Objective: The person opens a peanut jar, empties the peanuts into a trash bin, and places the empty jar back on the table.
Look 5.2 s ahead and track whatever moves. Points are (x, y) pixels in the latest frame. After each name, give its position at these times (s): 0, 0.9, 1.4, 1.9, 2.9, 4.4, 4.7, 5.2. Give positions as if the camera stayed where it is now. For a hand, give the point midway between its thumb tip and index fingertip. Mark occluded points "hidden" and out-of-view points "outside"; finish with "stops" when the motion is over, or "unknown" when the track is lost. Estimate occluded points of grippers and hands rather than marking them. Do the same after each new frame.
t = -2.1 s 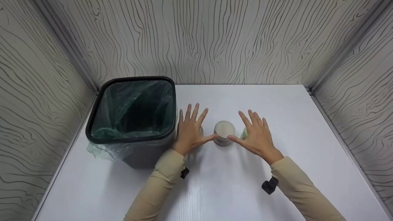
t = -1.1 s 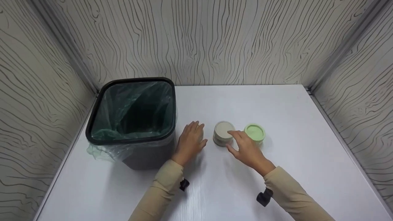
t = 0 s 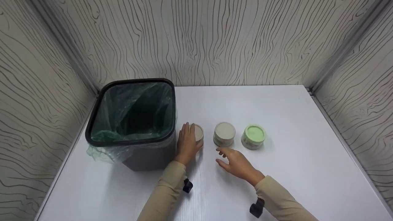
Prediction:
clear peanut jar: (197, 139) (196, 138) (196, 139) (198, 140) (204, 144) (213, 149) stops
beige jar lid: (196, 133) (195, 132) (195, 133) (197, 135) (204, 139) (213, 143) (212, 143) (213, 146)
left hand: (203, 138) (200, 138) (199, 139) (201, 140) (208, 144) (217, 148) (218, 148) (221, 151)
right hand: (221, 160) (219, 162) (219, 163) (218, 163) (217, 157) (216, 152) (217, 153) (219, 155)

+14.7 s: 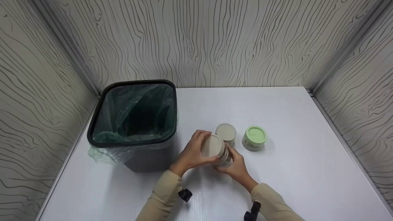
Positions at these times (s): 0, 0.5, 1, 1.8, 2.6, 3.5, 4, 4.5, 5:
clear peanut jar: (220, 153) (224, 153) (226, 152) stops
beige jar lid: (212, 146) (209, 145) (206, 143) (203, 142) (200, 140) stops
left hand: (220, 150) (217, 148) (214, 145) (210, 144) (206, 144) (204, 143) (203, 143) (202, 144) (201, 145)
right hand: (223, 159) (227, 158) (232, 158) stops

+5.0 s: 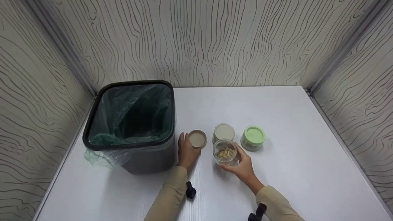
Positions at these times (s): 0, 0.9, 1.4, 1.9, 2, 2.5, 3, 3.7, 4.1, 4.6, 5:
clear peanut jar: (225, 152) (225, 150) (224, 148) (222, 148) (223, 148) (222, 147) (220, 147) (220, 146) (221, 144) (222, 139) (223, 134)
dark trash bin with green liner: (132, 125) (132, 125) (132, 125) (132, 125) (132, 125) (132, 125) (132, 125) (132, 125) (133, 126) (142, 120) (147, 116)
left hand: (199, 146) (203, 145) (205, 153) (204, 163) (206, 164) (201, 167) (150, 144) (98, 127) (93, 122) (104, 116) (111, 113)
right hand: (231, 158) (231, 156) (230, 154) (228, 153) (227, 153) (228, 152) (227, 152) (226, 152) (226, 150) (227, 145) (228, 140)

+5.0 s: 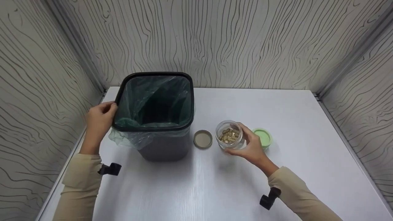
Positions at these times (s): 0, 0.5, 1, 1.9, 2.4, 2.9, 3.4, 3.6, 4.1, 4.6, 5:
clear peanut jar: (230, 135) (225, 132) (222, 122) (218, 104) (213, 101) (208, 96) (202, 93) (201, 92) (193, 94) (189, 93) (188, 94)
right hand: (235, 141) (230, 138) (227, 128) (222, 111) (218, 106) (214, 100) (208, 96) (206, 94) (199, 94) (197, 92) (196, 94)

